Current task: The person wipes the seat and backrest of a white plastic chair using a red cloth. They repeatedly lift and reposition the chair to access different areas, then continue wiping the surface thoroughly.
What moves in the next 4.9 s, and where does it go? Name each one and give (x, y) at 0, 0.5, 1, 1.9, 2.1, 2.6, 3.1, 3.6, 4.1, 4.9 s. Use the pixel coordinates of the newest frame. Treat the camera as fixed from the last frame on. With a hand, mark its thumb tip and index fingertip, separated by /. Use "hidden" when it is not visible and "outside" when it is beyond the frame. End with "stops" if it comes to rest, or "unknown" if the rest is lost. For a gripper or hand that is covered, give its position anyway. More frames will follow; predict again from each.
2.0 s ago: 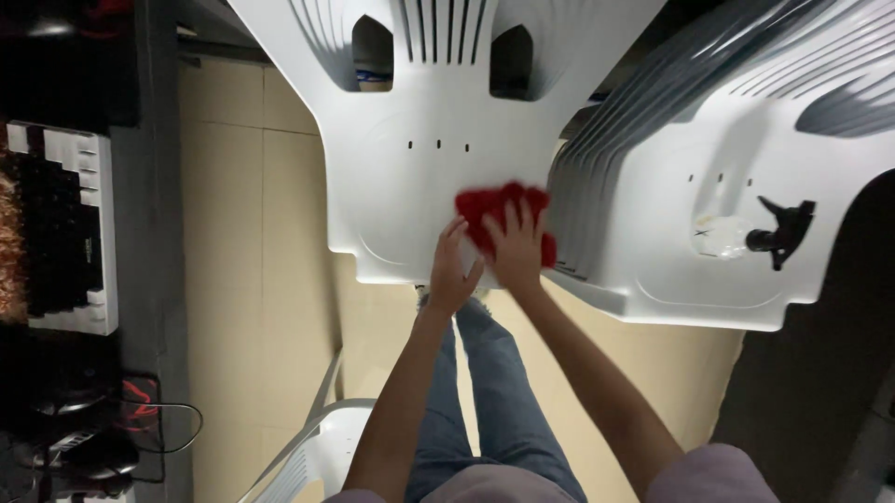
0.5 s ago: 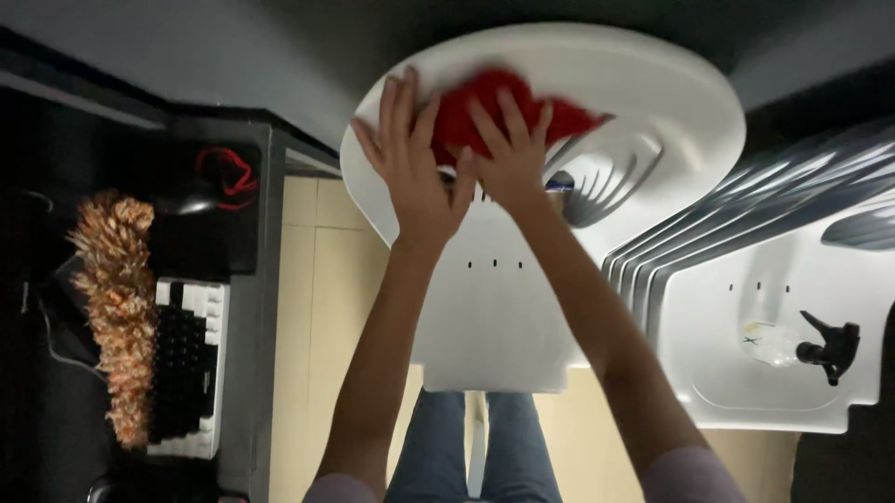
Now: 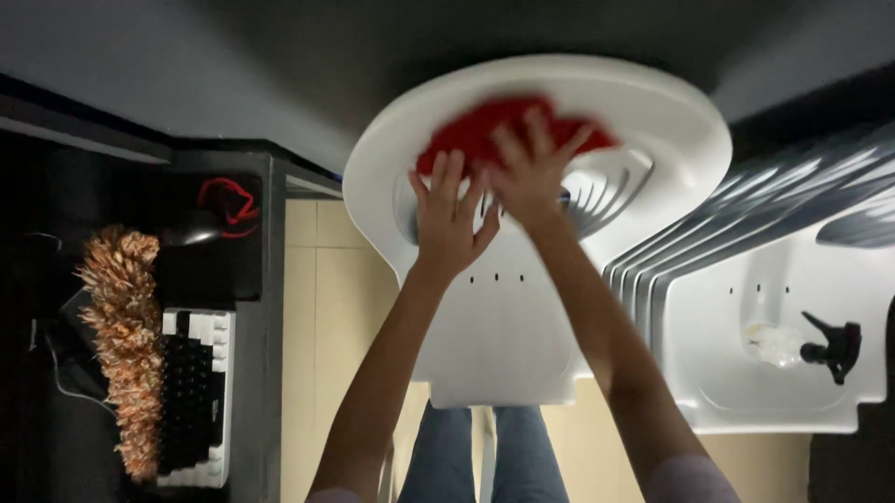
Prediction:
red cloth: (503, 134) (525, 179) (511, 197) (419, 109) (468, 90) (386, 153) (486, 107) (383, 162) (389, 185) (404, 266)
left hand: (493, 202)/(481, 171) (505, 224)/(513, 187) (491, 235)/(485, 208) (482, 187)/(449, 158) (479, 189)/(448, 155) (358, 242)/(311, 193) (383, 260)/(323, 206) (361, 257)/(305, 203) (326, 260)/(307, 210) (381, 287)/(366, 258)
right hand: (483, 164)/(493, 164) (518, 205)/(514, 196) (509, 220)/(506, 207) (404, 137)/(402, 102) (474, 138)/(471, 94) (389, 187)/(386, 156) (463, 156)/(471, 120) (404, 192)/(383, 176) (394, 211)/(401, 188) (398, 286)/(413, 259)

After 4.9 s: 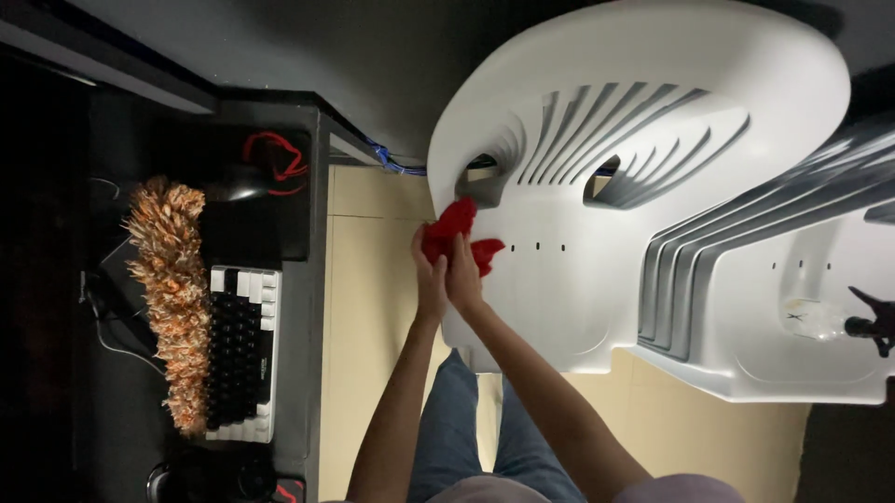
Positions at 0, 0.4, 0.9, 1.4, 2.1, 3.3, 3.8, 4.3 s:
red cloth: (456, 236) (452, 180) (654, 56) (718, 75) (673, 203) (741, 325) (775, 338) (775, 338)
left hand: (443, 256)/(420, 226) (461, 235)/(407, 182) (681, 156)/(639, 90) (744, 149)/(732, 87) (687, 245)/(673, 198) (764, 356)/(772, 322) (714, 342)/(711, 321) (510, 315)/(491, 295)
right hand: (445, 256)/(461, 229) (436, 210)/(449, 188) (642, 112)/(654, 68) (699, 99)/(733, 68) (667, 236)/(665, 219) (750, 351)/(767, 325) (716, 342)/(734, 315) (611, 294)/(640, 269)

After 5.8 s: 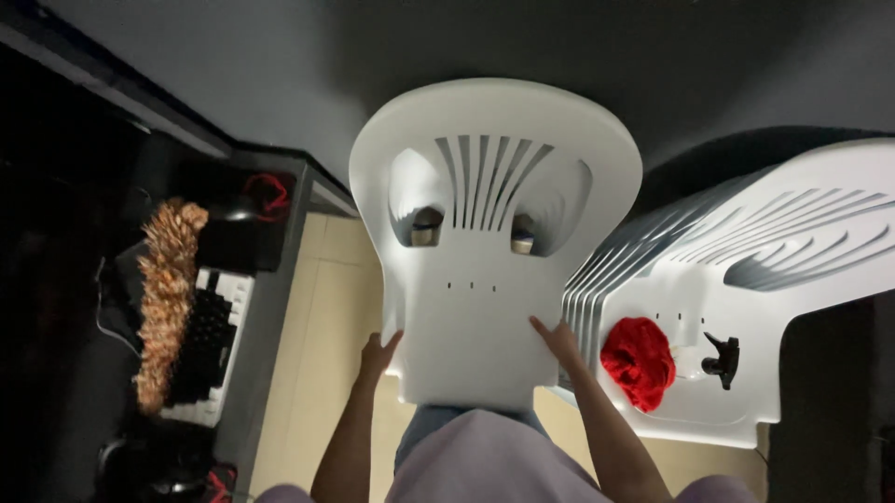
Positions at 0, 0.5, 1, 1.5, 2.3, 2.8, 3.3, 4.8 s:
white plastic chair: (471, 285) (472, 279) (482, 302) (447, 442) outside outside outside outside
left hand: (403, 331)/(380, 334) (393, 332)/(373, 333) (386, 396)/(362, 396) outside outside outside outside outside
right hand: (530, 319)/(552, 329) (544, 326)/(558, 327) (597, 365)/(606, 349) (601, 471)/(607, 436) outside outside outside outside

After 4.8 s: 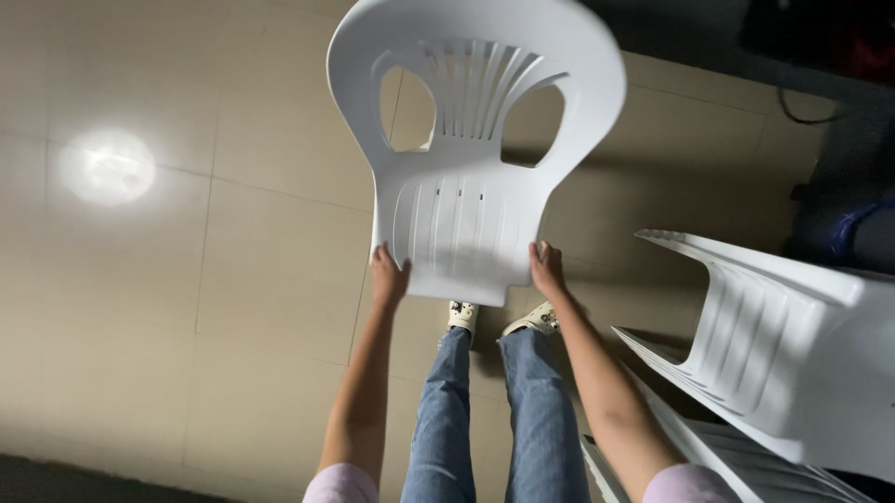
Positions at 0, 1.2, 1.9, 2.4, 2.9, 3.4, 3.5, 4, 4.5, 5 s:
white plastic chair: (461, 193) (505, 208) (505, 208) hidden hidden hidden hidden hidden hidden hidden
left hand: (408, 260)/(383, 240) outside outside outside outside outside outside outside outside outside
right hand: (529, 242)/(544, 241) outside outside outside outside outside outside outside outside outside

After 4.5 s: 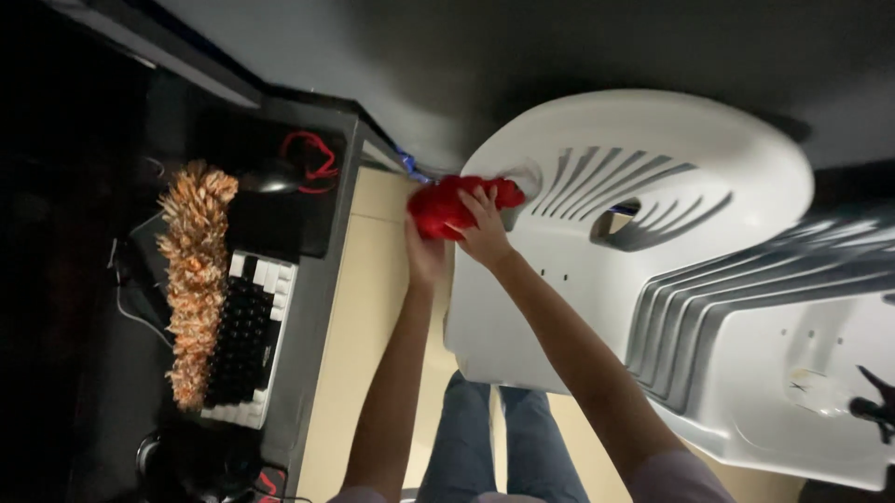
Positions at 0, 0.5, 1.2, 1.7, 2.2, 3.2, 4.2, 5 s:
red cloth: (456, 205) (468, 243) (526, 146) (737, 172) (710, 234) (667, 163) (588, 155) (534, 241)
left hand: (406, 214)/(425, 189) (438, 246)/(440, 233) (551, 217)/(514, 169) (708, 257)/(725, 191) (681, 273)/(676, 223) (591, 230)/(602, 202) (569, 240)/(575, 210) (523, 268)/(520, 251)
right hand: (450, 232)/(447, 218) (449, 260)/(464, 237) (539, 153)/(533, 130) (717, 182)/(724, 174) (692, 245)/(691, 231) (645, 181)/(658, 163) (560, 167)/(564, 151) (529, 259)/(519, 246)

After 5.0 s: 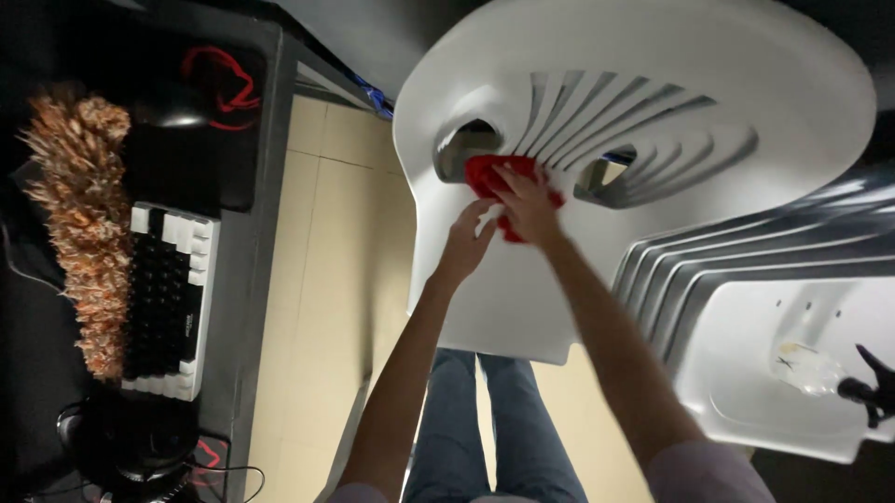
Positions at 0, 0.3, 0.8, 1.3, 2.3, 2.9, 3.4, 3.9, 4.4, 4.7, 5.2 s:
red cloth: (509, 189) (498, 273) (466, 207) (442, 235) (517, 213) (547, 281) (582, 257) (516, 345) (625, 393) (801, 449) (774, 367)
left hand: (494, 221)/(492, 200) (464, 247)/(466, 232) (432, 247)/(405, 219) (392, 246)/(398, 227) (475, 308)/(443, 285) (538, 348)/(520, 319) (534, 329)/(525, 295) (493, 371)/(483, 343) (624, 420)/(615, 364) (750, 457)/(801, 418) (746, 355)/(784, 323)
right hand: (504, 209)/(493, 194) (483, 284)/(467, 270) (459, 218)/(471, 192) (448, 246)/(436, 227) (502, 231)/(498, 209) (548, 299)/(539, 283) (573, 273)/(569, 256) (502, 366)/(505, 343) (627, 410)/(642, 377) (847, 487)/(847, 449) (845, 471)/outside

